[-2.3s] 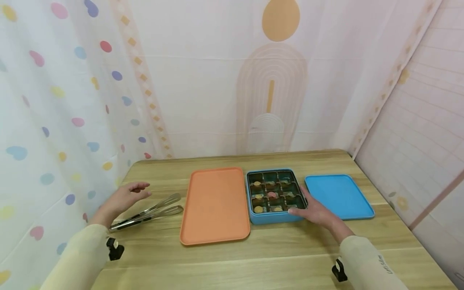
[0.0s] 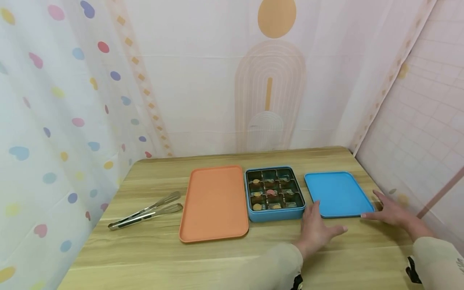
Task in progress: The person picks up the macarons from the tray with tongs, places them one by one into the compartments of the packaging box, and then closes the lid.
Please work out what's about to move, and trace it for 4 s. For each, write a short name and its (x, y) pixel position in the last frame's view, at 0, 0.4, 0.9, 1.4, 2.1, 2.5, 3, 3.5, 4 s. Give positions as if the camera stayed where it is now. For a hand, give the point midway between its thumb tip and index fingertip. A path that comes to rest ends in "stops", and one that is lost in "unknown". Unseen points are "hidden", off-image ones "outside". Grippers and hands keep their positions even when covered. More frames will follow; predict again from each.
blue square box lid: (339, 193) (339, 193) (339, 193) (339, 194) (340, 190) (341, 190) (341, 190) (344, 182) hidden
left hand: (321, 210) (320, 210) (320, 209) (320, 208) (317, 201) (313, 198) (314, 198) (313, 193) unknown

